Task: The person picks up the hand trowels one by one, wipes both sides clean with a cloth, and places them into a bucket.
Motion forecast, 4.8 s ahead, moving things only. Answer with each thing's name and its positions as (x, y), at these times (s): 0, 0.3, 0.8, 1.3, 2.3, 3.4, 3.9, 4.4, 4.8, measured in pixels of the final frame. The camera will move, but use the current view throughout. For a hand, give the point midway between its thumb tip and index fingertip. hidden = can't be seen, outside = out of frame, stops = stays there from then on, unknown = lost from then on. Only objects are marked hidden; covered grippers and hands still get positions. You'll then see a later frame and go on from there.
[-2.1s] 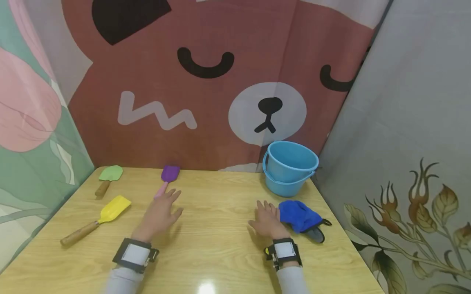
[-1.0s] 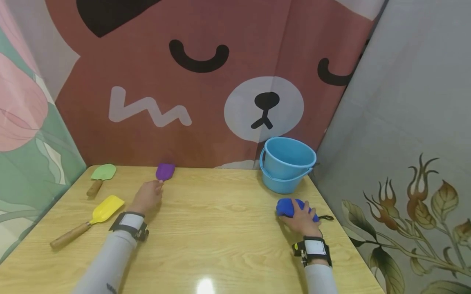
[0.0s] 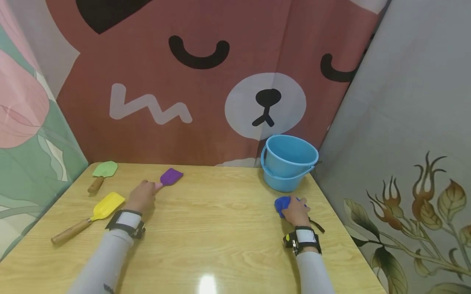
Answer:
purple trowel with pink handle: (166, 181) (167, 183) (175, 189) (186, 199) (200, 195) (199, 197) (198, 198) (201, 198) (202, 197)
blue cleaning cloth: (287, 207) (282, 207) (251, 193) (235, 179) (217, 190) (214, 193) (213, 194) (216, 194) (218, 193)
left hand: (156, 195) (161, 191) (164, 193) (173, 201) (194, 195) (202, 199) (200, 199) (200, 199) (195, 197)
right hand: (290, 204) (285, 204) (254, 189) (235, 177) (218, 190) (212, 196) (211, 197) (214, 196) (218, 194)

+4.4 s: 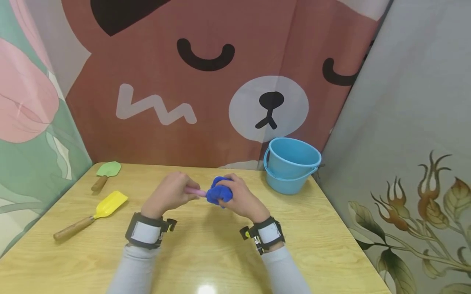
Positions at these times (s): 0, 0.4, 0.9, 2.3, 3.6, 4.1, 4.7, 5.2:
blue cleaning cloth: (220, 192) (222, 191) (225, 189) (216, 183) (215, 189) (218, 189) (224, 187) (227, 188)
left hand: (203, 197) (199, 194) (194, 193) (193, 192) (198, 193) (198, 191) (195, 191) (192, 190)
right hand: (218, 194) (221, 193) (224, 191) (217, 182) (214, 190) (217, 189) (223, 188) (226, 188)

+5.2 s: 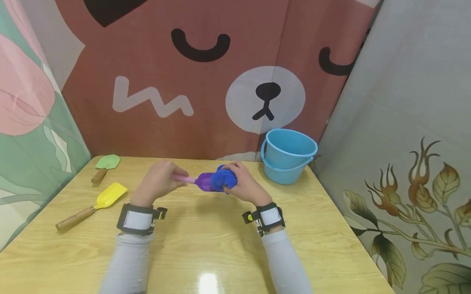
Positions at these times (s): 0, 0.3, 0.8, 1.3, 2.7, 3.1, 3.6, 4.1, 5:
blue cleaning cloth: (224, 179) (227, 179) (236, 175) (230, 172) (220, 182) (221, 182) (226, 180) (229, 180) (233, 179)
left hand: (189, 181) (186, 181) (186, 181) (190, 184) (202, 187) (198, 185) (197, 185) (197, 185) (193, 183)
right hand: (224, 179) (227, 180) (236, 174) (230, 171) (220, 182) (222, 181) (226, 181) (229, 180) (234, 179)

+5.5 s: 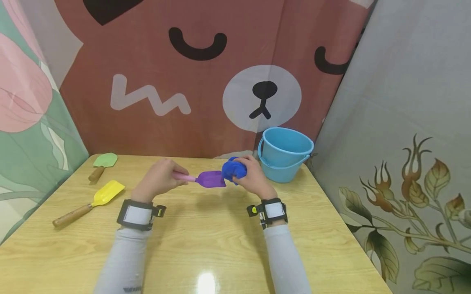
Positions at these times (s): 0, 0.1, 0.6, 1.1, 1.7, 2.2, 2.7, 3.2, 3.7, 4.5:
blue cleaning cloth: (234, 169) (234, 167) (220, 166) (213, 173) (212, 179) (212, 181) (213, 181) (214, 181) (217, 180) (221, 180)
right hand: (235, 169) (235, 167) (220, 168) (211, 174) (211, 180) (211, 181) (212, 183) (214, 183) (217, 182) (222, 182)

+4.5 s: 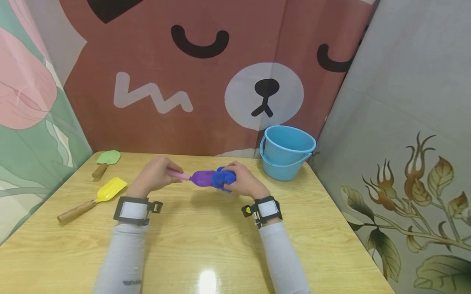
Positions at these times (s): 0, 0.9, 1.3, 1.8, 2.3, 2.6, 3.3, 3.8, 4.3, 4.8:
purple trowel with pink handle: (194, 178) (201, 181) (205, 183) (201, 181) (202, 182) (202, 182) (201, 180) (191, 174) (191, 163) (200, 162)
blue cleaning cloth: (223, 178) (226, 169) (219, 170) (215, 175) (215, 177) (216, 178) (220, 176) (226, 175) (228, 169) (217, 175)
left hand: (186, 178) (192, 181) (198, 183) (200, 183) (202, 183) (199, 182) (193, 181) (182, 176) (179, 168) (188, 167)
right hand: (223, 179) (225, 170) (219, 172) (214, 175) (214, 178) (216, 180) (220, 178) (225, 176) (231, 168) (220, 173)

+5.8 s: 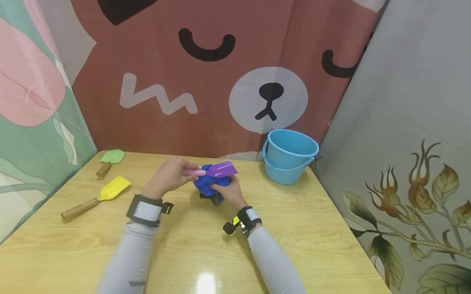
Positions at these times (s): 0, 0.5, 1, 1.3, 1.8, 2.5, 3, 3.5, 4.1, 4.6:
blue cleaning cloth: (210, 184) (213, 186) (216, 186) (219, 185) (222, 185) (221, 185) (215, 187) stops
right hand: (216, 177) (219, 179) (226, 177) (228, 177) (232, 177) (232, 179) (226, 177) (228, 177) (231, 176) (232, 174)

